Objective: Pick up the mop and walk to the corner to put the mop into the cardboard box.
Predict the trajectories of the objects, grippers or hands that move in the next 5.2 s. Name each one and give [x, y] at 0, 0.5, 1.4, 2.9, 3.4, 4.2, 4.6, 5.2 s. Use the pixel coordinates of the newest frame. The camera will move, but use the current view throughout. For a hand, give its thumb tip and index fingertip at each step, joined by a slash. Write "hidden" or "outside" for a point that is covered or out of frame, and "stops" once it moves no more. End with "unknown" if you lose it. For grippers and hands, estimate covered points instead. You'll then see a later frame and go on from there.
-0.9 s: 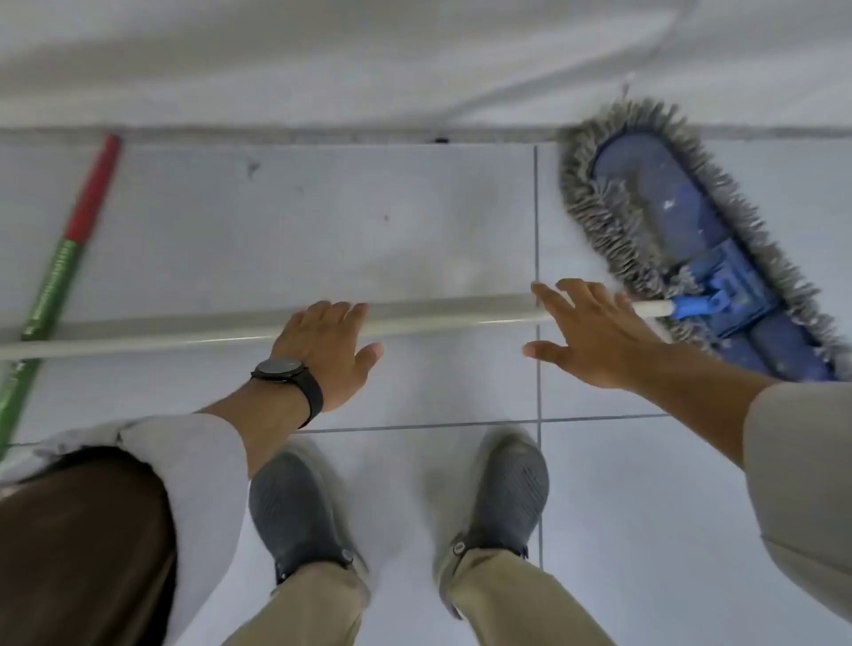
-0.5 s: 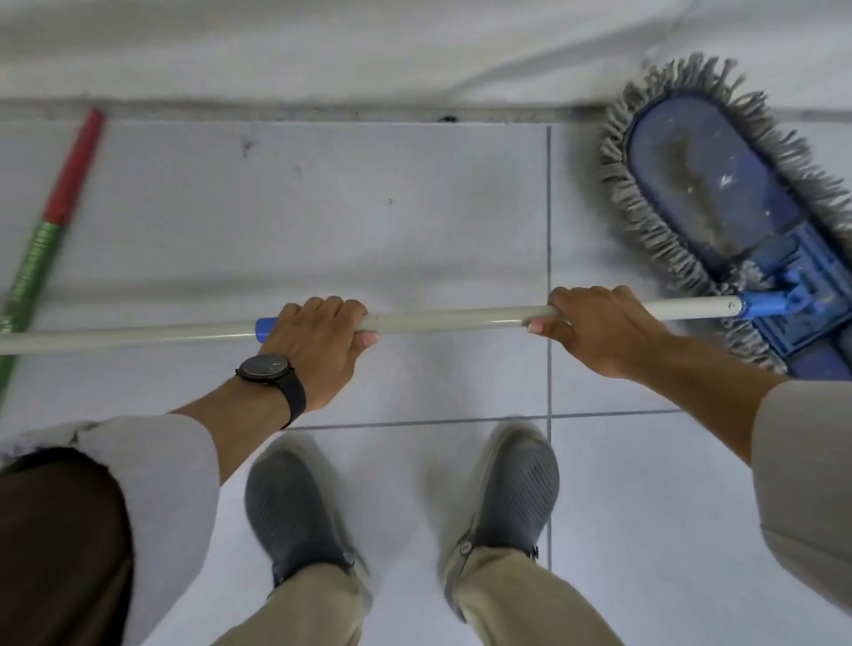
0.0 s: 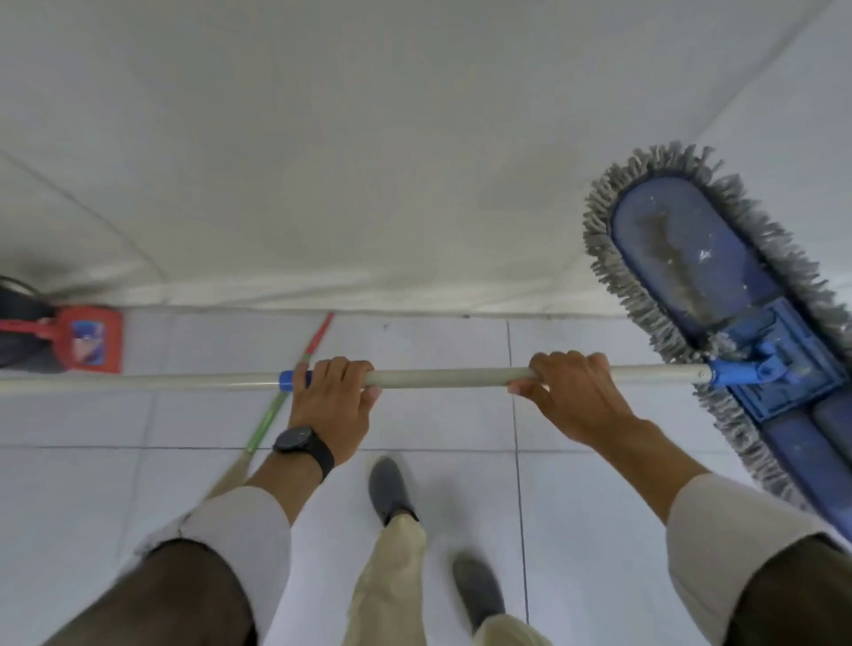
blue dust mop with white handle: [389, 380] outside outside outside outside outside outside outside
left hand: [366, 391]/[364, 379] outside unknown
right hand: [511, 385]/[542, 389] outside outside outside outside outside outside outside

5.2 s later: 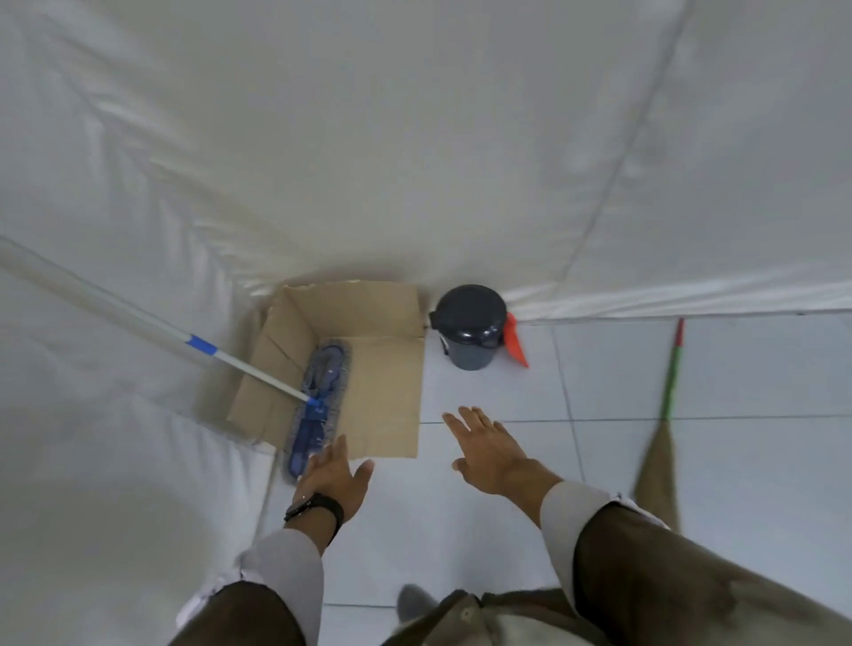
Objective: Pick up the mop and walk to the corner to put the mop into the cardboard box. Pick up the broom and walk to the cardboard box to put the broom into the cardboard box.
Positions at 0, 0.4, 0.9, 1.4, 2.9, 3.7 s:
straw broom with green and red handle: [664, 421] [664, 421] [664, 421] [664, 421] [729, 370] [374, 417]
left hand: [378, 460]/[348, 438] [690, 506]/[633, 472] [831, 416]/[774, 400] [767, 354]/[730, 355] [756, 359]/[745, 370] [384, 398]/[376, 414]
right hand: [471, 465]/[464, 415] [839, 539]/[819, 470] outside [813, 319]/[776, 298] [747, 283]/[730, 277] [395, 317]/[383, 314]

